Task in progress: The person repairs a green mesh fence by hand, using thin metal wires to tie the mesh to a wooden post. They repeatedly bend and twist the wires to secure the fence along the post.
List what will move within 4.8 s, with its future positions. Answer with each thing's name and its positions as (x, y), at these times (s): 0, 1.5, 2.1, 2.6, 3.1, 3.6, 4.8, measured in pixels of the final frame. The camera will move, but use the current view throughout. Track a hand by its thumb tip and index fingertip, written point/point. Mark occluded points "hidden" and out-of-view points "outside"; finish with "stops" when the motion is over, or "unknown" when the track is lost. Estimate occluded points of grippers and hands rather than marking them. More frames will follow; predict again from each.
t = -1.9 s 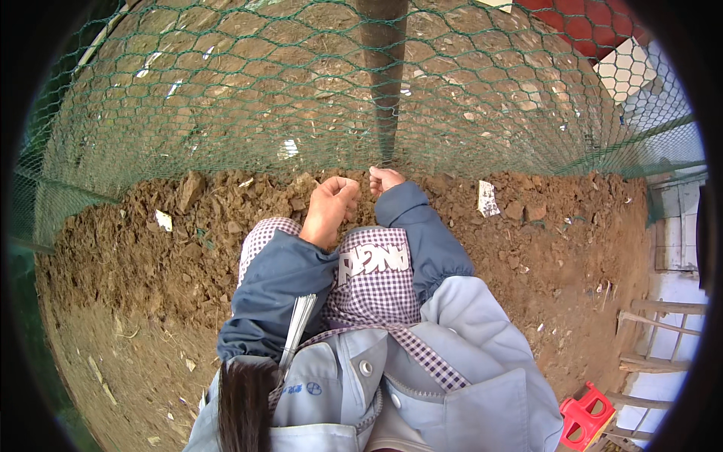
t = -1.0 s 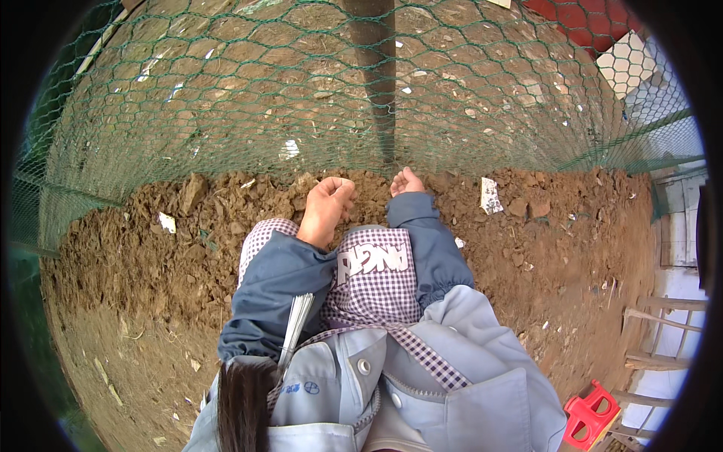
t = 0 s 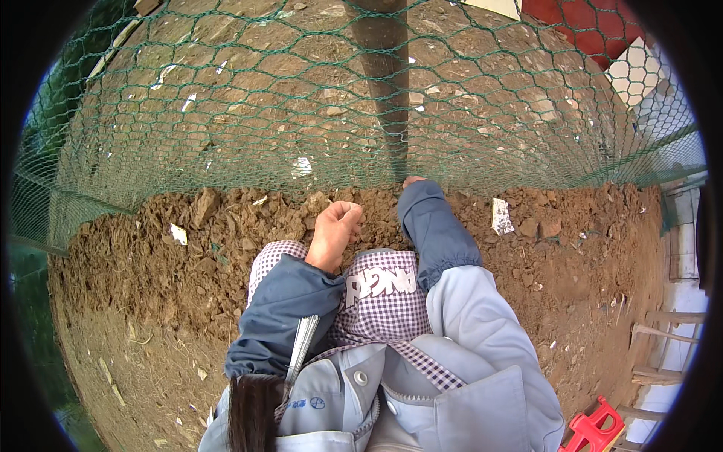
left hand: (359, 210)/(361, 213) (349, 197)/(367, 206) (346, 357)/(367, 377) (541, 433)/outside unknown
right hand: (406, 179)/(405, 179) (382, 250)/(376, 246) (417, 422)/(404, 412) unknown

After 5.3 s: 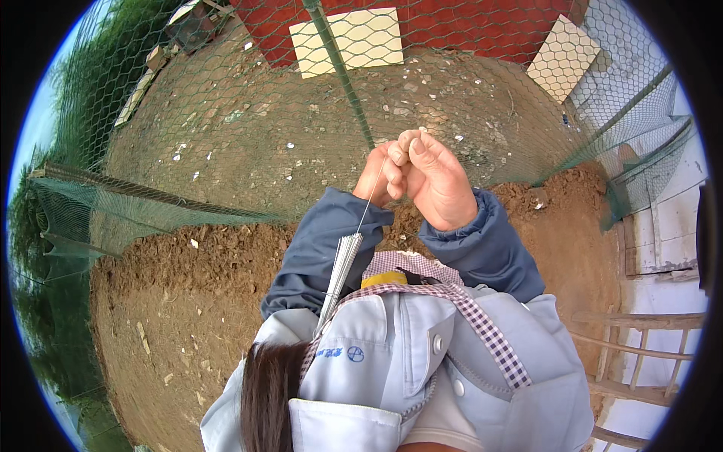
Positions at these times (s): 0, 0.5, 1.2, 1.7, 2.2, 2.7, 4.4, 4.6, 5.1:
thin metal wire: (374, 190) (401, 76) outside outside outside outside (309, 9) (301, 15) outside
left hand: (400, 143)/(415, 150) (362, 84)/(381, 97) (317, 33)/(342, 28) outside outside outside (315, 21)/(304, 14) (324, 25)/(315, 15) (289, 0)/outside
right hand: (414, 141)/(392, 150) (459, 34)/(441, 33) (524, 11)/outside outside outside outside (311, 4)/outside (302, 7)/outside outside

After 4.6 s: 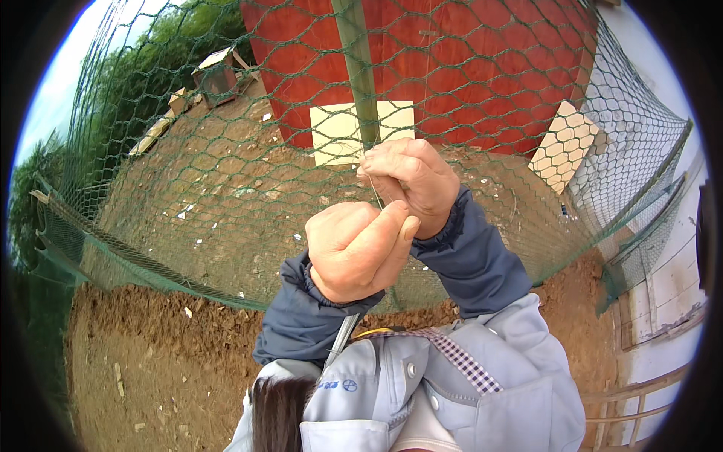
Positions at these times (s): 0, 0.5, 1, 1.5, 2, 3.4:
thin metal wire: (376, 192) (400, 160) (400, 164) (398, 163) (398, 138) (389, 144)
left hand: (404, 218)/(400, 209) (353, 145)/(393, 144) (357, 121)/(378, 132) (364, 119)/(373, 136) (358, 114)/(361, 132) (364, 166)/(374, 160)
right hand: (372, 168)/(372, 162) (392, 163)/(404, 158) (396, 169)/(408, 162) (404, 172)/(413, 164) (439, 148)/(451, 140) (429, 138)/(420, 121)

